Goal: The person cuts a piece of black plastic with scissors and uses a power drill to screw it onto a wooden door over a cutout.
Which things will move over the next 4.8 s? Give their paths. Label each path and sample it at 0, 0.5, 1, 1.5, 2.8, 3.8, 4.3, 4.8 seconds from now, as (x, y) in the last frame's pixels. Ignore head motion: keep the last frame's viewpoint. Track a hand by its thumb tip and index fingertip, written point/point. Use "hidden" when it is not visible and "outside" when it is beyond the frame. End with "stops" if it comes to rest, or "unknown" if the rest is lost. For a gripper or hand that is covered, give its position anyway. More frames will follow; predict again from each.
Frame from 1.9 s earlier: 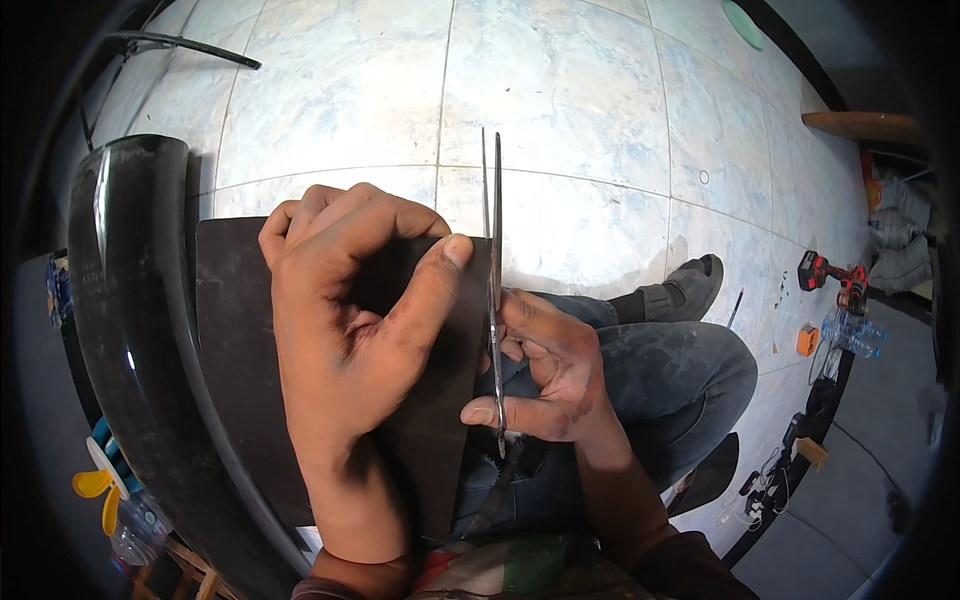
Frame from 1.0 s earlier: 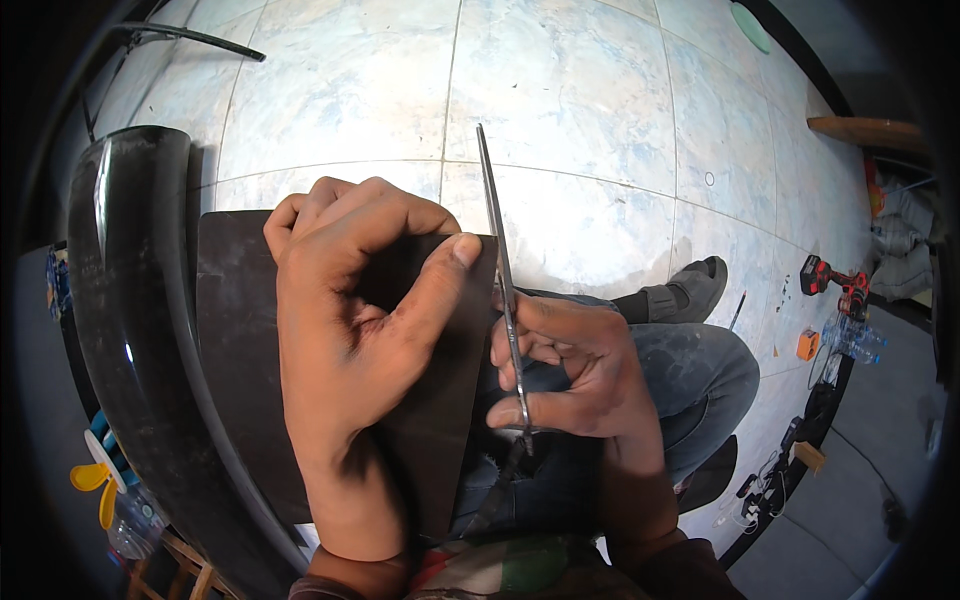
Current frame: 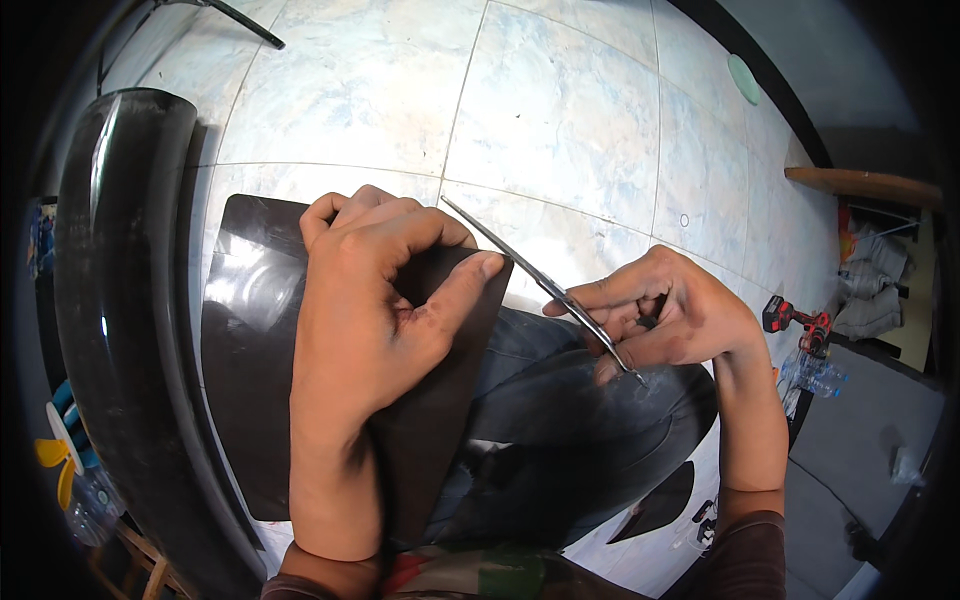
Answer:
metal scissors: (555, 291) (532, 308) (500, 324) (508, 329) (512, 313) (545, 280) (545, 281) (553, 285)
black rectangular plastic sheet: (348, 369) (349, 373) (353, 371) (355, 363) (354, 361) (353, 348) stops
left hand: (480, 265)/(454, 250) (487, 267)/(457, 265) (483, 267)/(455, 267) (476, 271)/(454, 267) (473, 275)/(457, 267) (462, 280)/(396, 166) (467, 282)/(405, 171) (462, 284)/(396, 164)
right hand: (611, 375)/(562, 315) (486, 420)/(497, 312) (459, 433)/(467, 311) (471, 438)/(472, 316) (480, 418)/(484, 307) (606, 404)/(548, 296) (608, 405)/(546, 295) (621, 407)/(560, 296)

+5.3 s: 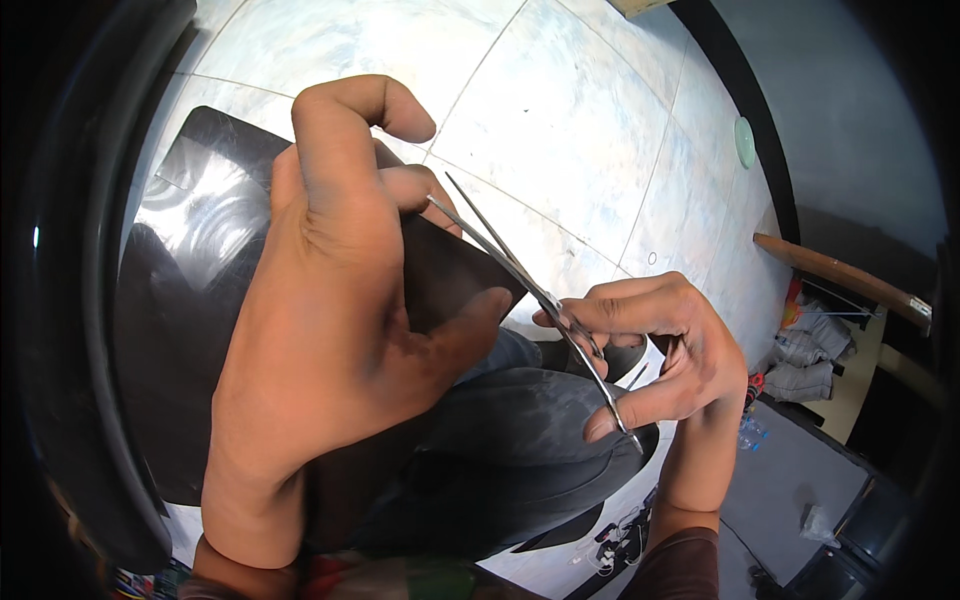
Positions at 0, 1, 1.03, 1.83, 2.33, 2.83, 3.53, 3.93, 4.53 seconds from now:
metal scissors: (545, 301) (557, 309) (560, 312) (600, 219) (528, 368) (486, 338) (494, 337) (496, 343) (503, 340)
black rectangular plastic sheet: (300, 333) (289, 333) (290, 331) (294, 413) (276, 418) (279, 412) (280, 407) stops
left hand: (434, 296)/(418, 122) (446, 289)/(417, 120) (445, 290)/(415, 120) (505, 284)/(462, 271) (479, 235)/(458, 228) (487, 247)/(461, 241) (491, 259)/(468, 254) (496, 261)/(468, 255) (500, 266)/(474, 259)
right hand: (589, 441)/(551, 320) (608, 419)/(576, 328) (609, 421)/(578, 333) (561, 272)/(585, 243) (443, 410)/(469, 319) (412, 403)/(432, 317) (428, 435)/(445, 341) (426, 428)/(446, 361) (431, 435)/(457, 330)

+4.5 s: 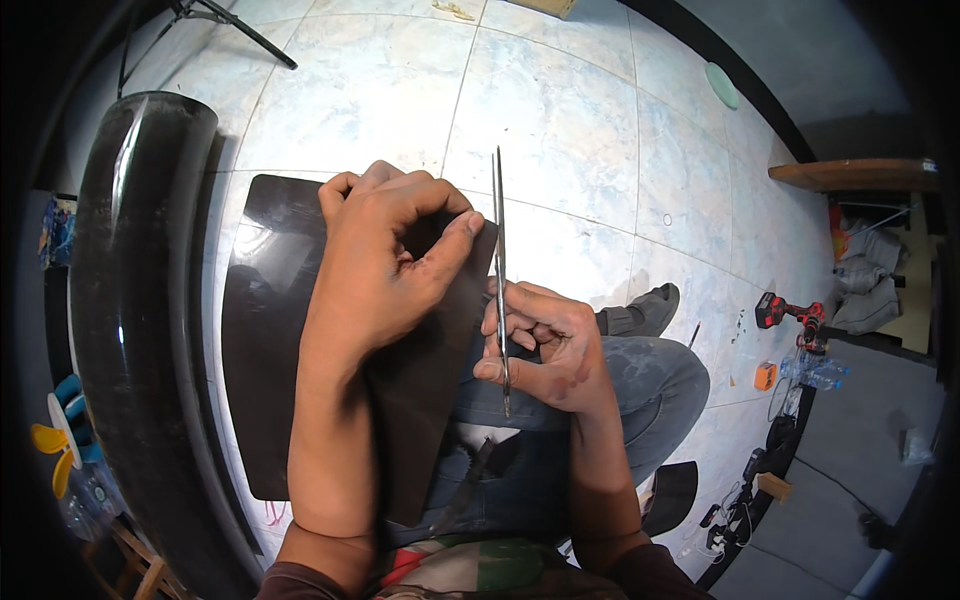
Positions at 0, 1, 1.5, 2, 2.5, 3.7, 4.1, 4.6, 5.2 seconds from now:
metal scissors: (501, 279) (523, 276) (562, 232) (569, 218) hidden (579, 226) (579, 226) (579, 226) (596, 209)
black rectangular plastic sheet: (351, 345) (351, 344) (348, 342) (345, 364) (352, 368) (311, 229) (344, 297) (396, 391) (380, 315)
left hand: (475, 222)/(461, 225) (468, 231)/(458, 234) (467, 228)/(456, 232) (444, 228)/(437, 217) (413, 190)/(382, 202) (347, 143)/(350, 137) (415, 204)/(417, 199) (458, 224)/(436, 205) (515, 222)/(505, 213)
right hand: (473, 377)/(476, 290) (548, 369)/(519, 289) (565, 308)/(542, 247) (561, 258)/(580, 234) (600, 190)/(636, 174) (488, 225)/(516, 196) (446, 210)/(488, 166) (748, 325)/(745, 327) (593, 241)/(623, 201)

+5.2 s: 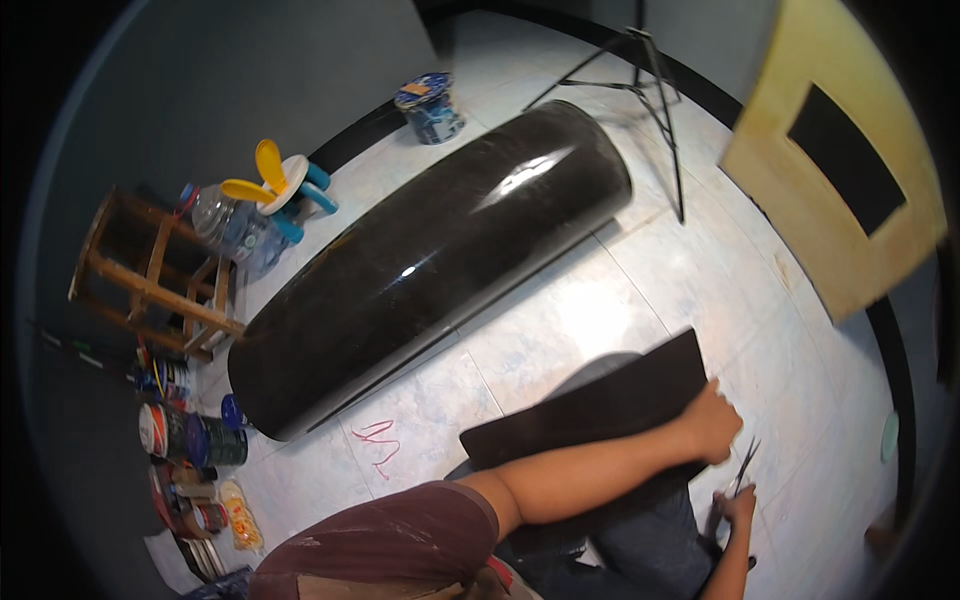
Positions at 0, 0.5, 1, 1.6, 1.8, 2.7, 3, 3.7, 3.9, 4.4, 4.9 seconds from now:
metal scissors: (739, 475) (722, 503) (779, 405) (785, 395) (791, 394) (735, 485) (716, 486) stops
black rectangular plastic sheet: (597, 429) (616, 429) (625, 436) (648, 445) (648, 445) (631, 446) (641, 446) (650, 445) (647, 444) (647, 442) (665, 444)
left hand: (713, 446)/(712, 437) (732, 461)/(731, 457) (778, 442)/(757, 432) (786, 443)/(776, 439) (791, 441)/(782, 439) (723, 463)/(720, 457) (717, 456)/(712, 451) (709, 453)/(726, 438) (711, 455)/(722, 442) (709, 450)/(720, 445) (711, 454)/(719, 451)
right hand: (718, 496)/(757, 483) (722, 494)/(736, 484) (748, 453)/(765, 449) (764, 462)/(779, 452) (766, 455)/(787, 439) (679, 525)/(709, 491) (666, 521)/(697, 489) (674, 525)/(705, 491) (687, 540)/(708, 497) (690, 539)/(714, 497) (692, 536)/(722, 492)

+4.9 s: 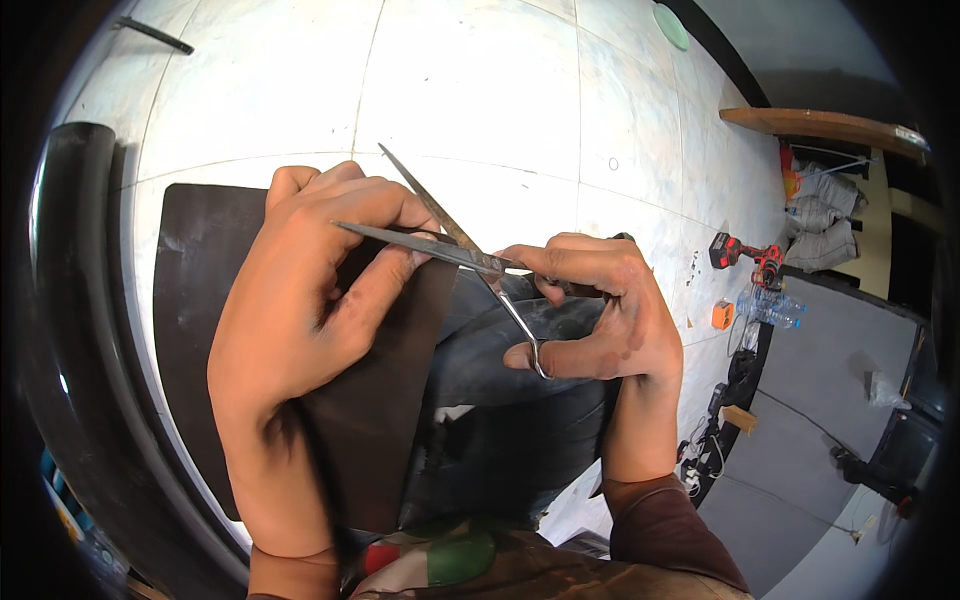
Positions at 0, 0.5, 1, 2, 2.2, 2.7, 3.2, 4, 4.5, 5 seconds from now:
metal scissors: (480, 262) (470, 267) (468, 270) (532, 165) (536, 145) (434, 245) (458, 252) (514, 222) (387, 234) (410, 251)
black rectangular plastic sheet: (297, 354) (303, 345) (308, 342) (289, 387) (275, 392) stops
left hand: (401, 255)/(410, 237) (414, 261)/(416, 240) (412, 266)/(414, 245) (397, 206)/(388, 195) (384, 209)/(373, 198) (384, 199)/(370, 190) (396, 214)/(379, 203) (385, 153)/(364, 163) (369, 170)/(357, 175) (380, 175)/(369, 191)
right hand: (523, 354)/(504, 257) (516, 354)/(497, 262) (516, 359)/(508, 265) (520, 196)/(538, 201) (505, 198)/(519, 205) (413, 292)/(417, 287) (437, 265)/(429, 280) (487, 234)/(482, 242) (376, 321)/(389, 310) (394, 328)/(427, 336)

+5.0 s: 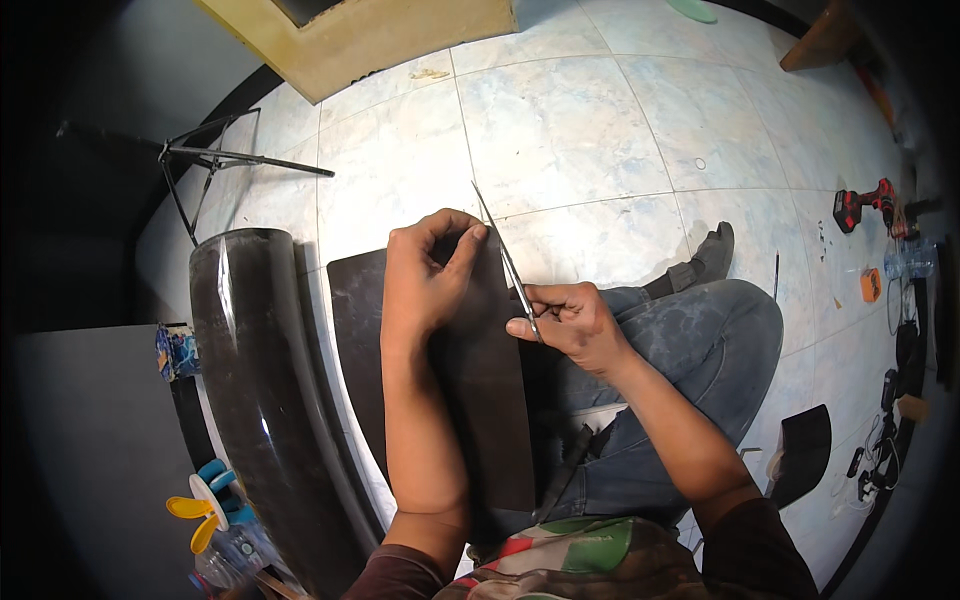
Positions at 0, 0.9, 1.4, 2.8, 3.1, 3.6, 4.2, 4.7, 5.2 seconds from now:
metal scissors: (513, 271) (519, 273) (521, 275) hidden hidden hidden hidden (695, 231) hidden
black rectangular plastic sheet: (432, 372) (432, 369) (431, 370) (420, 324) (374, 248) (401, 171) (401, 221) (505, 327) (592, 311)
left hand: (478, 228)/(477, 240) (483, 230)/(481, 230) (481, 233)/(479, 234) (406, 144)/(400, 134) (212, 73)/(209, 69) (159, 150)/(170, 143) (224, 275)/(232, 257) (298, 319)/(320, 276) (349, 321)/(337, 254)
right hand: (511, 324)/(540, 331) (513, 332)/(543, 331) (521, 331)/(526, 321) (580, 173)/(586, 159) (587, 242)/(557, 193) (596, 160)/(587, 114) (609, 205)/(589, 187) (623, 395)/(595, 373) (714, 361)/(714, 312)

